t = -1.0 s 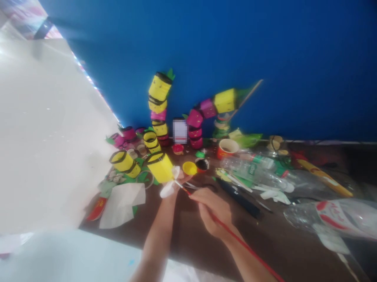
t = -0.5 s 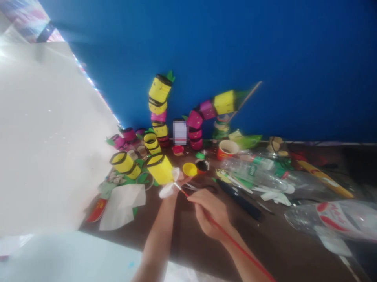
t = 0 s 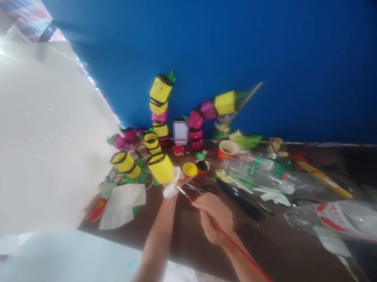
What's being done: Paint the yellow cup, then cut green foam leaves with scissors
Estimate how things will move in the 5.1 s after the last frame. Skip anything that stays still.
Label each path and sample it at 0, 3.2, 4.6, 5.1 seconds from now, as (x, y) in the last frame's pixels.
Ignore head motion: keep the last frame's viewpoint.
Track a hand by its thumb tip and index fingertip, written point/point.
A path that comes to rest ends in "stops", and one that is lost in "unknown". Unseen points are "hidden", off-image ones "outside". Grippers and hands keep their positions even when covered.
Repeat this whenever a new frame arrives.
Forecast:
yellow cup with black rim: (161, 168) (169, 167) (181, 175) (186, 179)
red-handled paintbrush: (220, 230) (225, 221) (233, 228) (222, 219)
crumpled white tissue: (171, 188) (181, 186) (195, 196) (192, 202)
left hand: (176, 166)/(178, 170) (168, 172)/(176, 170) (177, 191)/(178, 180) (184, 199)/(184, 181)
right hand: (201, 208)/(192, 206) (210, 193)/(210, 192) (214, 190)/(218, 189) (204, 188)/(210, 187)

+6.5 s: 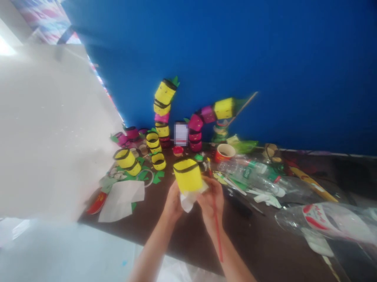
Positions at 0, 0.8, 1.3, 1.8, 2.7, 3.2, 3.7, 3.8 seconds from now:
yellow cup with black rim: (188, 175) (184, 178) (182, 178) (173, 172) (166, 166) (167, 166) stops
red-handled paintbrush: (216, 211) (212, 214) (209, 212) (220, 214) (215, 184) (210, 182) (225, 216) (215, 219)
crumpled white tissue: (190, 200) (187, 201) (183, 202) (174, 192) (168, 184) (170, 184) stops
left hand: (183, 180)/(189, 176) (176, 185)/(188, 182) (171, 185)/(184, 184) (164, 175)/(175, 172) (160, 171)/(170, 169) unknown
right hand: (197, 193)/(208, 179) (193, 194)/(203, 181) (192, 194)/(202, 181) (211, 189)/(206, 182) (197, 173)/(193, 173) (195, 173)/(193, 175) (200, 195)/(199, 189) (195, 198)/(192, 193)

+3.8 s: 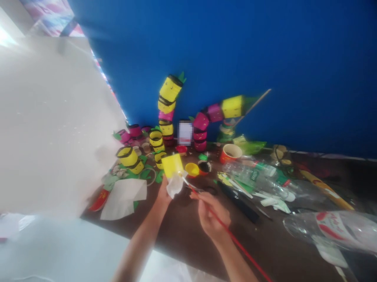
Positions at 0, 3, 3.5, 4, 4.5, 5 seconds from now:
right hand: (201, 201)/(198, 196) (198, 202)/(194, 199) (198, 202)/(194, 199) (201, 204)/(196, 203) (203, 205)/(197, 204) (198, 200)/(193, 197)

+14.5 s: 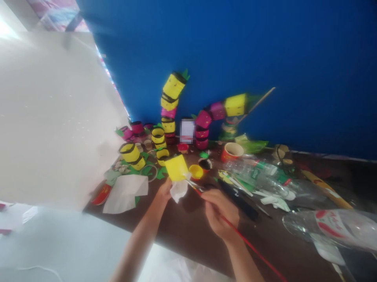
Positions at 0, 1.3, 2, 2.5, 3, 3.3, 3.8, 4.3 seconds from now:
right hand: (209, 203)/(203, 199) (206, 203)/(200, 201) (206, 206)/(201, 204) (206, 205)/(201, 202) (213, 206)/(208, 201) (206, 205)/(203, 201) (208, 206)/(204, 208) (204, 205)/(199, 207)

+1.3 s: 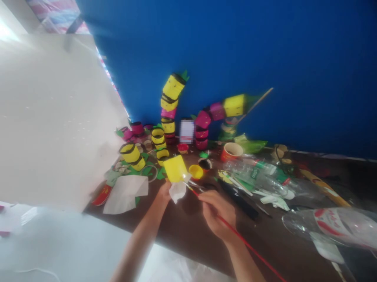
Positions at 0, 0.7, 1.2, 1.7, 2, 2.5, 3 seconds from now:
right hand: (206, 203)/(200, 200) (206, 205)/(201, 203) (206, 204)/(201, 201) (213, 205)/(208, 201) (206, 204)/(203, 200) (208, 205)/(204, 207) (204, 204)/(199, 206)

